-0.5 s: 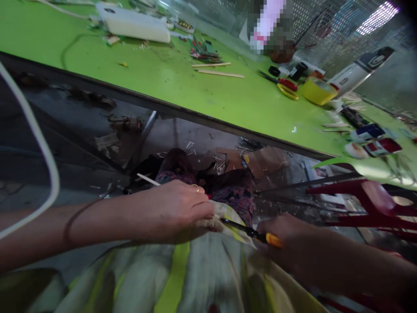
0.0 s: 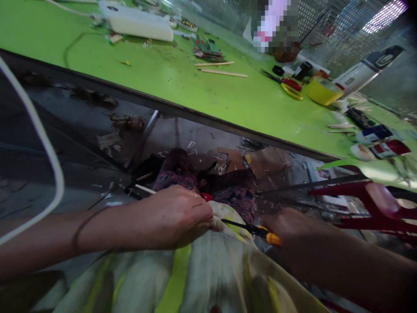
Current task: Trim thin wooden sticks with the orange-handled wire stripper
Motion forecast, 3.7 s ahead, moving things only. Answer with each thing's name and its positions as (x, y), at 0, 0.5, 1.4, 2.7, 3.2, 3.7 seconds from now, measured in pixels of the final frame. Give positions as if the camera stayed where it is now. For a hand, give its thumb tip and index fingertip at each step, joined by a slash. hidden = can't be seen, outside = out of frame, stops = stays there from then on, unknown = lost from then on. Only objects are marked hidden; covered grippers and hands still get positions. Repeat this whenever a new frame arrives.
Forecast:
orange-handled wire stripper: hidden (259, 230) hidden (265, 228) (265, 222) (263, 224)

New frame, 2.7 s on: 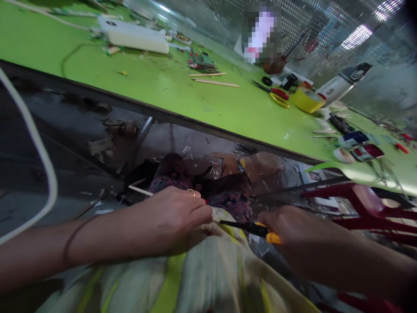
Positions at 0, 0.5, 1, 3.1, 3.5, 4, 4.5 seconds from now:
orange-handled wire stripper: (257, 230) (256, 224) (255, 226) (255, 234) (254, 239) (257, 227) (251, 241)
thin wooden stick: (147, 193) (141, 202) (145, 194) (143, 200) (150, 194) (151, 198) (152, 192)
right hand: (274, 240)/(270, 249) (283, 228)/(268, 232) (266, 233)/(265, 244) (263, 253)/(261, 251) (255, 253)/(271, 263) (273, 235)/(269, 238) (256, 262)/(266, 267)

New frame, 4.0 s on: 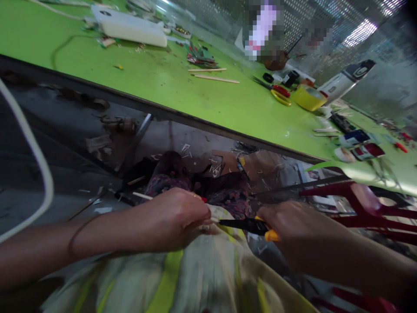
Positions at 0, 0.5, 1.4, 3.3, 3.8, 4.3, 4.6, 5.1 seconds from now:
orange-handled wire stripper: (257, 226) (251, 240) (258, 233) hidden hidden (265, 84) (246, 93) (245, 92)
thin wooden stick: (149, 197) (149, 191) (155, 184) (144, 62) (183, 35) hidden hidden hidden
left hand: (209, 223)/(197, 230) (200, 222)/(199, 225) (211, 215)/(205, 215) (249, 74)/(246, 93) (250, 42)/(243, 58) (216, 26)/(214, 23) (228, 42)/(228, 38) (225, 59)/(224, 54)
right hand: (274, 234)/(269, 238) (256, 262)/(266, 267) (261, 246)/(260, 249) unknown

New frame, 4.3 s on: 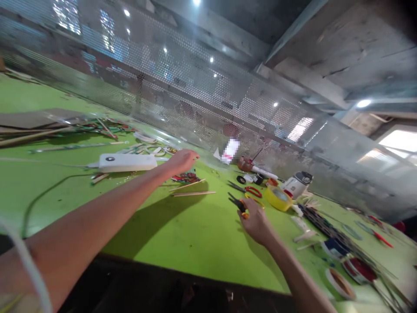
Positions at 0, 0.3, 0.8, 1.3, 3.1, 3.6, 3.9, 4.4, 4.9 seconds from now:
orange-handled wire stripper: (241, 207) (227, 208) (226, 205) (227, 206) (257, 193) (257, 193) (260, 193) (254, 194) (242, 202)
left hand: (200, 164)/(200, 160) (210, 168)/(210, 163) (208, 177)/(208, 172) (216, 186)/(217, 180) unknown
right hand: (241, 212)/(238, 204) (232, 215)/(225, 203) (230, 214)/(225, 199) (230, 212)/(227, 199) (251, 193)/(251, 193) (251, 194)/(251, 194) (252, 193)/(253, 193) (247, 196)/(248, 195) (236, 202)/(239, 203)

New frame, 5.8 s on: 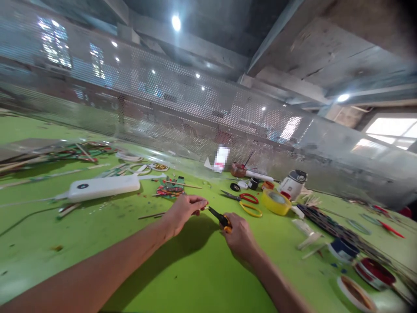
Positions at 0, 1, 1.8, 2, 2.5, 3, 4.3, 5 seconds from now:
orange-handled wire stripper: (224, 222) (224, 223) (224, 223) (224, 223) (225, 224) (226, 228) (227, 228) (228, 231)
left hand: (211, 204)/(209, 207) (212, 207)/(211, 208) (212, 206)/(209, 210) (212, 205)/(209, 209) (212, 205)/(209, 210) (213, 207)/(210, 212) (212, 207)/(209, 212) (215, 210)/(211, 217)
right hand: (225, 229)/(222, 224) (223, 228)/(223, 230) (224, 230)/(223, 231) (224, 229)/(222, 231) (222, 229)/(223, 233) (220, 231)/(223, 237) (218, 233)/(222, 240) (219, 240)/(222, 253)

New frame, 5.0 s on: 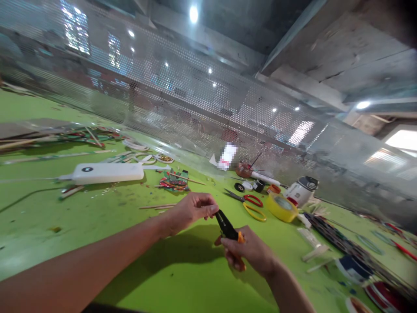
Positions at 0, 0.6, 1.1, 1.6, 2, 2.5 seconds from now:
right hand: (221, 241)/(222, 254) (223, 244)/(214, 249) (222, 243)/(215, 251) (222, 239)/(225, 260) (222, 235)/(218, 252) (219, 235)/(224, 259)

